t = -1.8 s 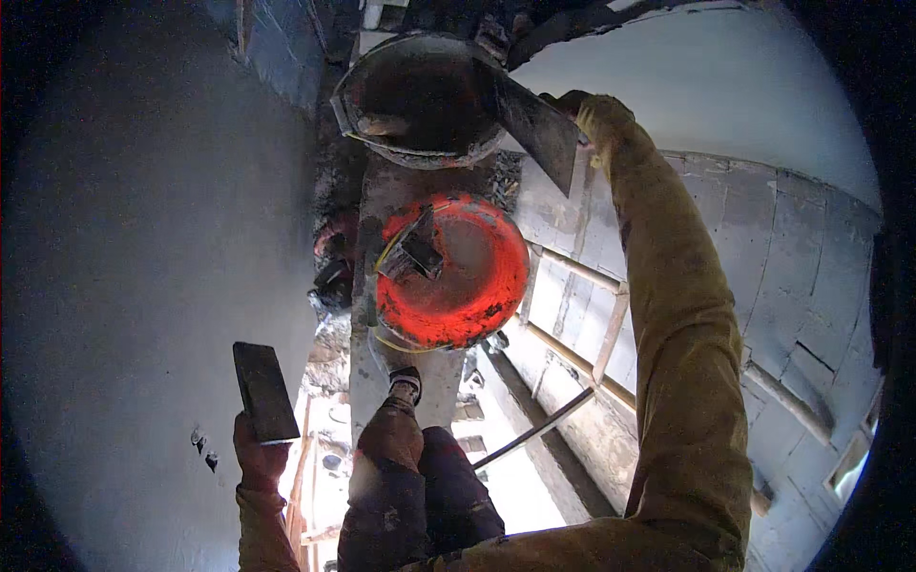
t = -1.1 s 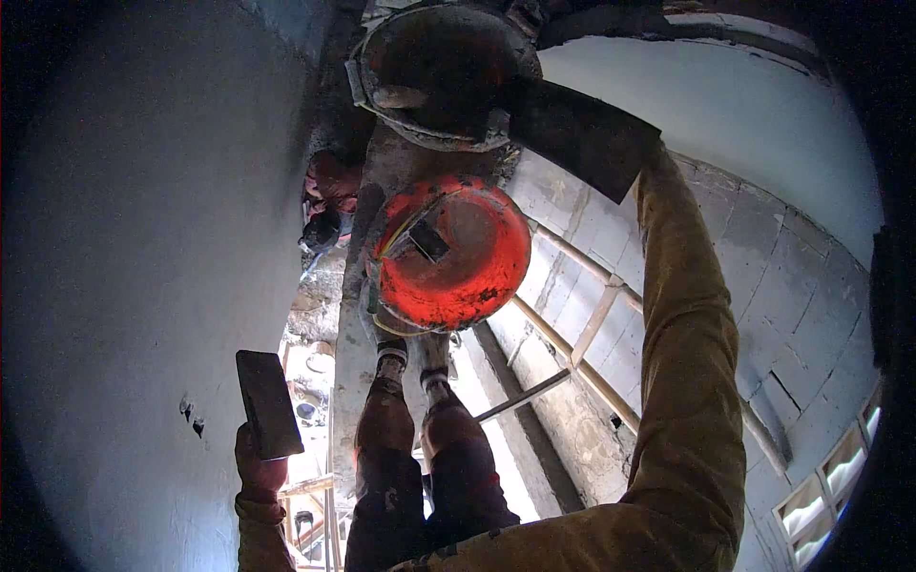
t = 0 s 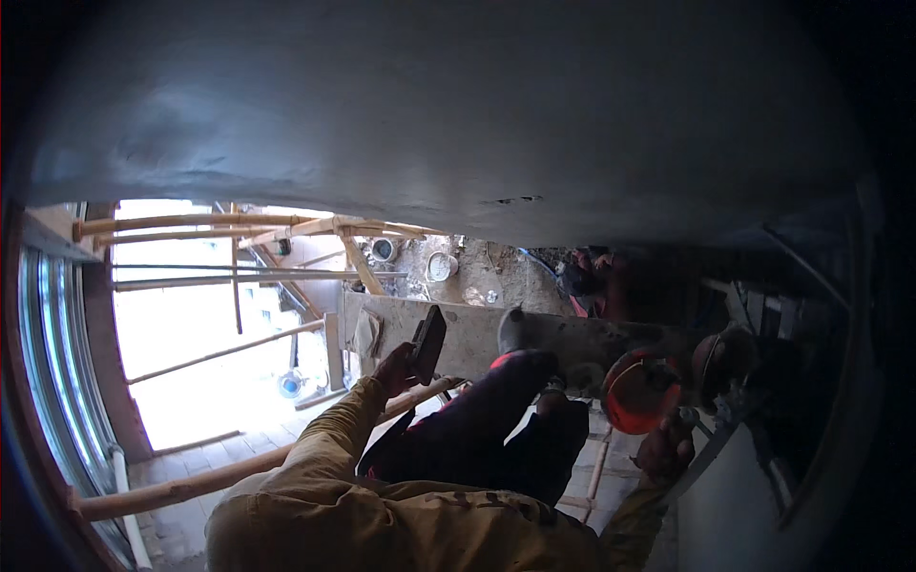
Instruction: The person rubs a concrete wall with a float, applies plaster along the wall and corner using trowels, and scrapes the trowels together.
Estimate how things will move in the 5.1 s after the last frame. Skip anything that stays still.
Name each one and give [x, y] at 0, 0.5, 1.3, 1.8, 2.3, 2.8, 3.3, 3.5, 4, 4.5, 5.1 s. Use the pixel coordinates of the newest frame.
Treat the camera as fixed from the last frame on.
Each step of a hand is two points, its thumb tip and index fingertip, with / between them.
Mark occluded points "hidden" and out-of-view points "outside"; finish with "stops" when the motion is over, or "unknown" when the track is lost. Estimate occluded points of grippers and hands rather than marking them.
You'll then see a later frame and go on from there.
large steel plastering trowel: [711, 446] [621, 408] [531, 380] [302, 376] [278, 382] [261, 370] [234, 343] [240, 342] [284, 362] [314, 335] [406, 274]
small dark rectangular float: [428, 345] [376, 378] [345, 405] [305, 366] [258, 331] [245, 321] [233, 311] [229, 296] [228, 297] [235, 287] [258, 217]
left hand: [410, 346]/[422, 351] [359, 379]/[369, 380] [329, 407]/[341, 408] [294, 364]/[305, 366] [246, 332]/[259, 332] [247, 340]/[251, 332] [234, 331]/[235, 324] [230, 314]/[234, 310] [231, 323]/[235, 314] [237, 313]/[238, 306] [247, 225]/[260, 222]
right hand: [691, 445]/[668, 425] [588, 418]/[542, 378] [500, 391]/[455, 348] [308, 390]/[297, 346] [276, 397]/[266, 359] [263, 387]/[255, 343] [238, 342]/[240, 301] [241, 341]/[244, 303] [287, 357]/[286, 317] [317, 333]/[307, 306] [401, 274]/[399, 255]

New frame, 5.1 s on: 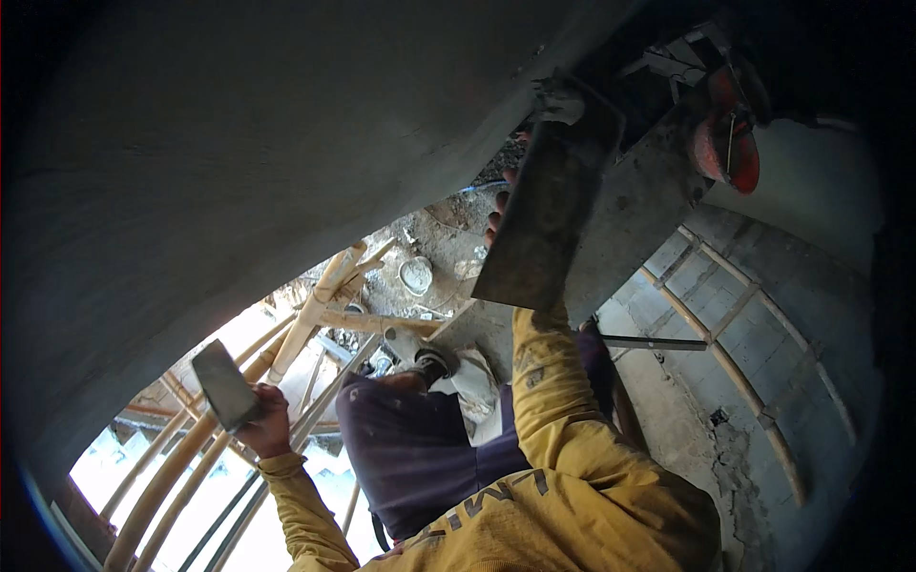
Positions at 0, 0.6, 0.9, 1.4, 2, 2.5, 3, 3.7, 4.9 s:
large steel plastering trowel: [550, 197] [486, 205] [473, 202] [441, 174] [403, 206] [449, 143] [375, 199] [401, 191] [452, 167]
small dark rectangular float: [225, 385] [243, 279] [260, 275] [279, 264] [283, 260] [283, 258] stops
left hand: [224, 410]/[234, 388] [244, 286]/[250, 268] [272, 279]/[268, 280] [290, 269]/[278, 271] [293, 266]/[281, 265] [292, 265]/[278, 264] [294, 263]/[279, 262] stops
right hand: [542, 205]/[509, 187] [491, 207]/[473, 192] [483, 200]/[467, 186] [448, 184]/[461, 184] [417, 217]/[435, 208] [452, 164]/[465, 161] [406, 214]/[418, 207] [419, 206]/[432, 199] [450, 182]/[459, 183]

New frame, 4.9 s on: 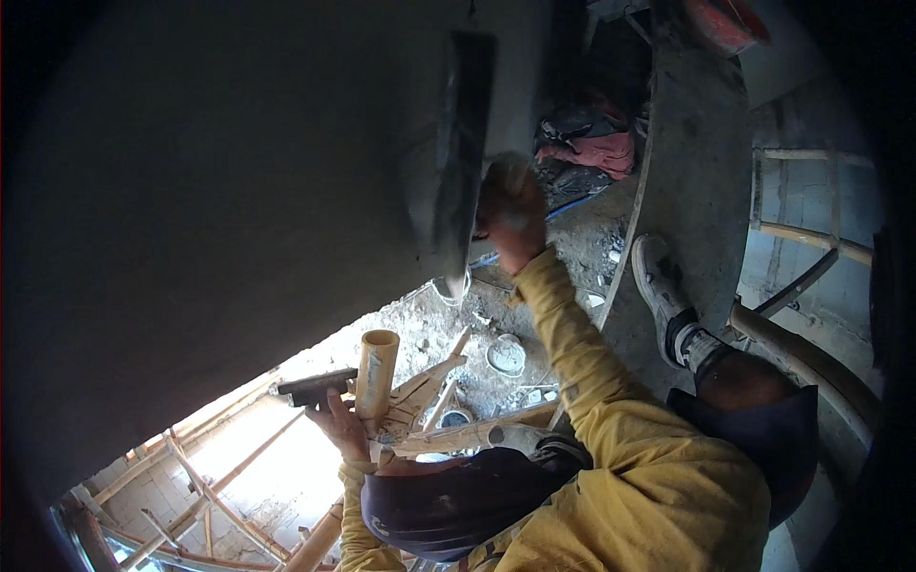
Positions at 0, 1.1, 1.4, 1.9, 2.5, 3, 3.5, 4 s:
large steel plastering trowel: [464, 160] [495, 167] [442, 163] [448, 133] [494, 158] [476, 160] [469, 162] [402, 115]
right hand: [472, 184]/[487, 179] [511, 193]/[521, 187] [459, 180]/[477, 175] [460, 132]/[480, 134] [490, 145]/[504, 142] [485, 148]/[493, 152] [480, 159]/[493, 160] [414, 79]/[422, 76]

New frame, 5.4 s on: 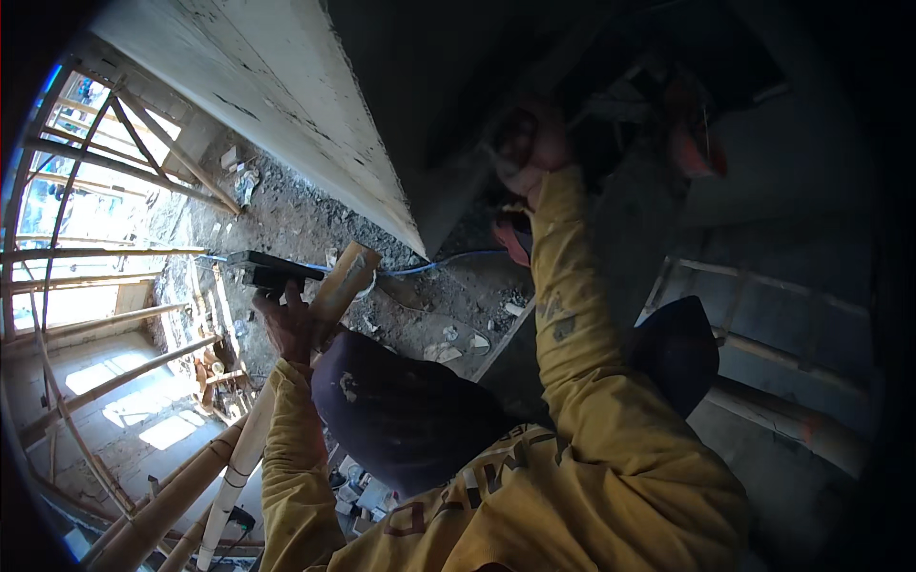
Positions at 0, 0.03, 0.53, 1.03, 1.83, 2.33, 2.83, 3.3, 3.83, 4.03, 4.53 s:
large steel plastering trowel: [494, 122] [500, 110] [457, 207] [440, 221] [473, 150] [450, 207] [437, 230] [429, 212] [522, 147] [510, 192] [472, 157]
small dark rectangular float: [275, 270] [274, 270] [278, 270] [277, 271] [277, 270] [273, 272] [268, 275] [266, 276] [265, 278] [263, 279] [261, 285]
right hand: [523, 100]/[527, 112] [536, 84]/[539, 97] [464, 205]/[471, 216] [446, 231]/[455, 245] [513, 104]/[523, 129] [452, 224]/[459, 228] [437, 249]/[444, 257] [438, 216]/[449, 233] [581, 114]/[572, 139] [521, 185]/[524, 197] [478, 168]/[485, 177]

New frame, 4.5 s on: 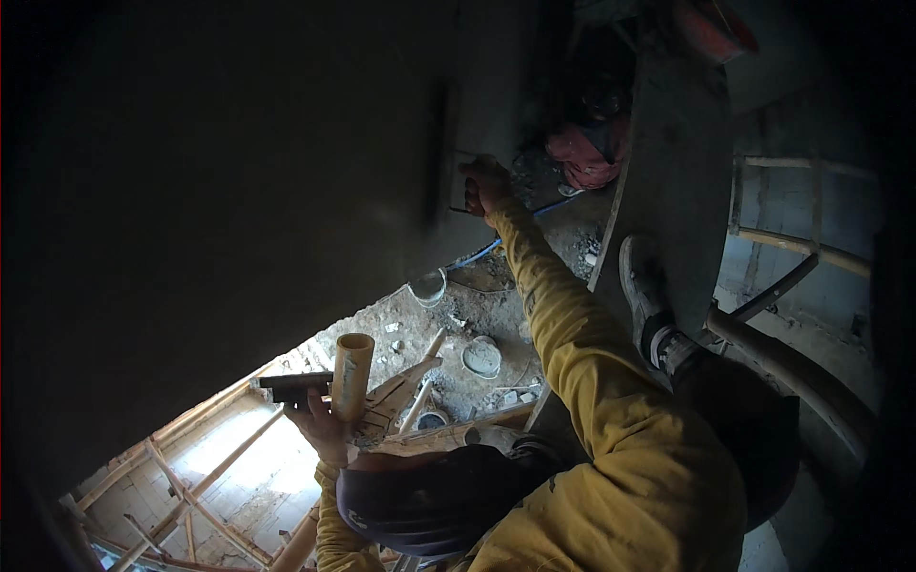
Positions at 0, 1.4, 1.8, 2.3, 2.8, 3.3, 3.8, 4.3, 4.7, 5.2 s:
large steel plastering trowel: [448, 157] [426, 73] outside hidden [476, 180] [455, 162] [412, 104] hidden outside [477, 187]
small dark rectangular float: [295, 385] [298, 379] [302, 369] [305, 362] [303, 370] [301, 377] [304, 366] [305, 357] [310, 359] [307, 380]
left hand: [310, 391]/[294, 392] [316, 388]/[303, 389] [324, 380]/[305, 381] [323, 373]/[308, 376] [320, 381]/[304, 381] [317, 387]/[306, 386] [322, 379]/[306, 381] [324, 370]/[311, 373] [323, 372]/[309, 375] [317, 390]/[303, 389]
right hand: [461, 167]/[475, 173] [445, 55]/[463, 62] outside unknown

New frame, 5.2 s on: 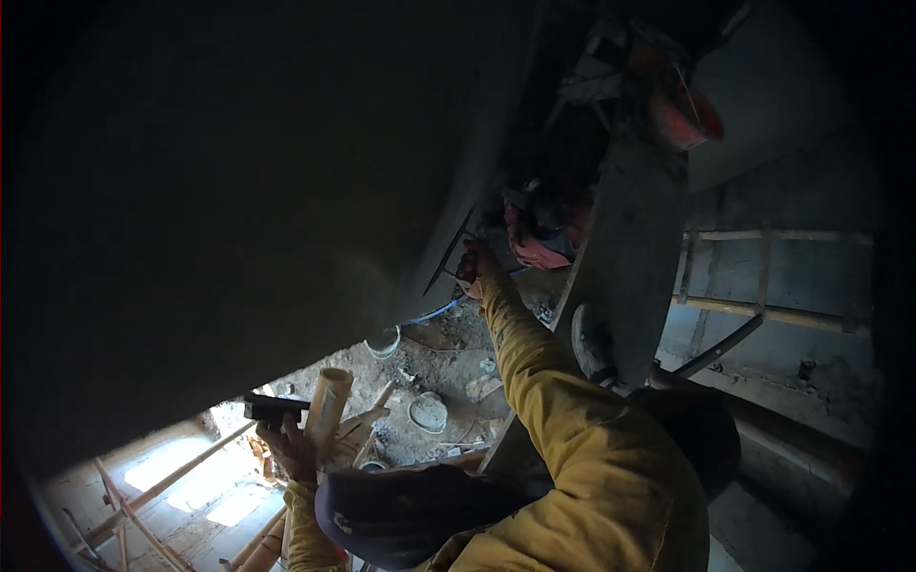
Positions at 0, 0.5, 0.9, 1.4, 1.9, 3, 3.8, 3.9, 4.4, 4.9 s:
large steel plastering trowel: [451, 250] [443, 212] [452, 153] [449, 31] hidden [427, 223] hidden hidden [506, 257] [503, 300]
small dark rectangular float: [275, 408] [293, 423] [283, 413] [281, 392] [282, 387] [280, 390] [278, 384] [279, 385] [272, 397] [274, 403]
left hand: [285, 417]/[270, 416] [285, 422]/[269, 416] [289, 420]/[271, 415] [295, 409]/[277, 410] [297, 403]/[277, 405] [299, 404]/[282, 405] [297, 400]/[284, 404] [298, 401]/[285, 404] [290, 408]/[281, 412] [291, 411]/[284, 415]
right hand: [467, 240]/[475, 252] [455, 212]/[462, 221] [466, 151]/[480, 163] [477, 17]/[497, 35] unknown

